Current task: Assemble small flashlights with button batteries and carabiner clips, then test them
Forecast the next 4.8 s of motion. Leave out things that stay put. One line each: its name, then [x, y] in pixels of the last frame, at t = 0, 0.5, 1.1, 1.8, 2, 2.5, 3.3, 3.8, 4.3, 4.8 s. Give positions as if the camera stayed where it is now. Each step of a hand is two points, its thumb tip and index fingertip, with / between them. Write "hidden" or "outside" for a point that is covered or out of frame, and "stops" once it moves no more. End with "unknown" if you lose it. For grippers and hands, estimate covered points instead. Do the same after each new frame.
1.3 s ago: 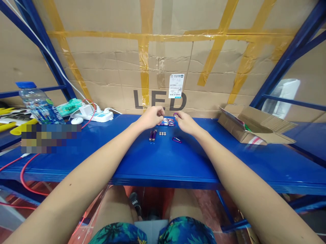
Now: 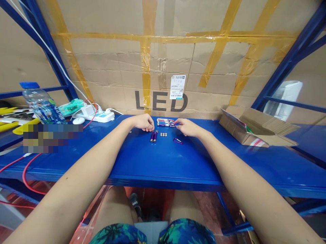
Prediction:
purple carabiner clip: [176, 124] [176, 124] [178, 129] [179, 137] [179, 137] stops
left hand: [150, 130]/[153, 131] [151, 130]/[154, 131] [151, 126]/[150, 127] [150, 126]/[149, 127] [150, 126]/[149, 127] [150, 126]/[149, 127] [154, 122]/[155, 123] [159, 127]/[160, 126] stops
right hand: [177, 127]/[173, 125] [177, 127]/[173, 125] [179, 133]/[176, 132] [180, 134]/[177, 135] [180, 135]/[178, 136] [180, 137]/[178, 138] [181, 127]/[177, 128] [178, 127]/[174, 127] stops

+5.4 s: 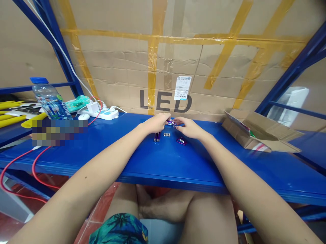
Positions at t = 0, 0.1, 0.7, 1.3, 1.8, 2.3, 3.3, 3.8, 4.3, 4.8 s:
left hand: [166, 122]/[169, 123] [167, 122]/[170, 123] [174, 122]/[173, 122] [173, 120]/[172, 126] [171, 120]/[171, 122] [168, 128]/[168, 133] [161, 126]/[169, 131] [160, 127]/[168, 132] stops
right hand: [177, 127]/[172, 121] [176, 128]/[172, 125] [176, 123]/[177, 126] [176, 122]/[181, 128] [178, 122]/[180, 126] [178, 128]/[179, 130] [176, 125]/[175, 126] stops

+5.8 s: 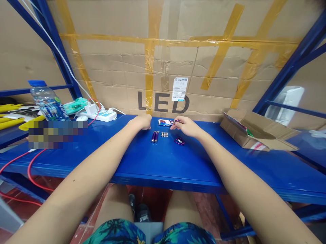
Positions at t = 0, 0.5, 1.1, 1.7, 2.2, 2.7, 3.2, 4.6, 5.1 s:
purple flashlight body: hidden [142, 132] [140, 133] [145, 136] [148, 137] stops
purple carabiner clip: [175, 121] [175, 122] [175, 123] [175, 123] [174, 123] [175, 123] [175, 122] [168, 122] [169, 122]
left hand: [149, 129]/[149, 126] [148, 132]/[147, 129] [145, 130]/[147, 129] [149, 133]/[151, 131] [151, 133]/[152, 133] [152, 134]/[154, 133] [150, 131]/[152, 131] [166, 118]/[166, 120] [166, 120]/[166, 121]
right hand: [175, 123]/[173, 125] [175, 124]/[174, 125] [175, 124]/[174, 127] [175, 125]/[174, 127] [175, 126]/[174, 128] [175, 126]/[174, 129] [175, 127]/[174, 129] [169, 126]/[161, 121] [169, 124]/[166, 126]

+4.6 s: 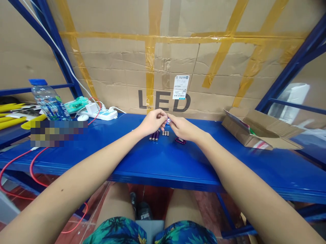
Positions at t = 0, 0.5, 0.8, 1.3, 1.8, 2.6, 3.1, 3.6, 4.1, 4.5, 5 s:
purple carabiner clip: [169, 120] [170, 120] [171, 119] [173, 121] [174, 117] [181, 126] [181, 126] [181, 126] [183, 133] [186, 136] [185, 137]
small purple flashlight end cap: [167, 118] [168, 119] [168, 118] [169, 120] [164, 118] [152, 129] stops
left hand: [167, 117]/[167, 118] [167, 118]/[167, 119] [168, 120]/[167, 122] [168, 123]/[171, 124] [165, 120]/[165, 120] [152, 128]/[153, 129] [151, 128]/[153, 130] [152, 128]/[154, 131] [150, 125]/[151, 127] stops
right hand: [170, 124]/[162, 119] [170, 122]/[167, 125] [169, 119]/[168, 121] [167, 123]/[170, 121] [174, 123]/[172, 115] [182, 125]/[179, 124] [181, 125]/[179, 125] [181, 125]/[178, 125] [183, 130]/[182, 130] [186, 134]/[186, 133] [186, 137]/[184, 135]

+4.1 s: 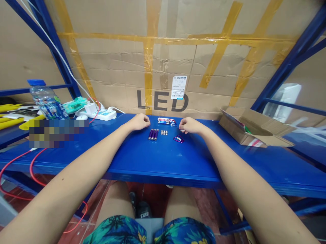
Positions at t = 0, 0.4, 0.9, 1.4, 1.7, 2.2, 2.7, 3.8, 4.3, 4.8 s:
carabiner clip with blue end cap: [173, 125] [173, 125] [173, 125] [173, 125] [173, 125] [173, 125] [173, 124] [171, 118] stops
left hand: [149, 125]/[149, 127] [147, 125]/[148, 127] [148, 126]/[148, 127] [147, 126]/[148, 127] [147, 126]/[148, 127] [157, 120]/[160, 121] [159, 124]/[159, 125] [167, 119]/[172, 117] [166, 121]/[167, 122] [166, 120]/[165, 124]
right hand: [181, 130]/[180, 130] [184, 133]/[184, 133] [184, 136]/[182, 134] [184, 136]/[183, 136] [183, 136]/[182, 136] [184, 126]/[178, 125] [176, 127]/[170, 127] [167, 120]/[170, 121] [168, 123]/[171, 125] [169, 121]/[169, 124]

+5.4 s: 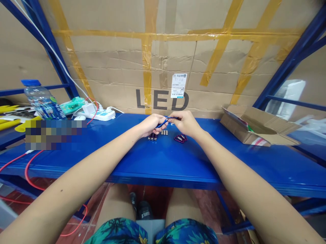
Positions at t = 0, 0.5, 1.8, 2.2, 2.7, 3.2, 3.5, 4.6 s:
carabiner clip with blue end cap: [171, 118] [170, 117] [179, 117] [178, 119] [177, 118] [174, 120] stops
left hand: [168, 119]/[167, 124] [166, 117]/[167, 121] [165, 125]/[165, 127] [162, 126]/[163, 130] [160, 124]/[161, 125] [161, 127]/[164, 128] stops
right hand: [170, 119]/[167, 123] [170, 117]/[166, 120] [179, 118]/[178, 121] [177, 121]/[176, 124] [175, 118]/[175, 122] [172, 121]/[172, 124] stops

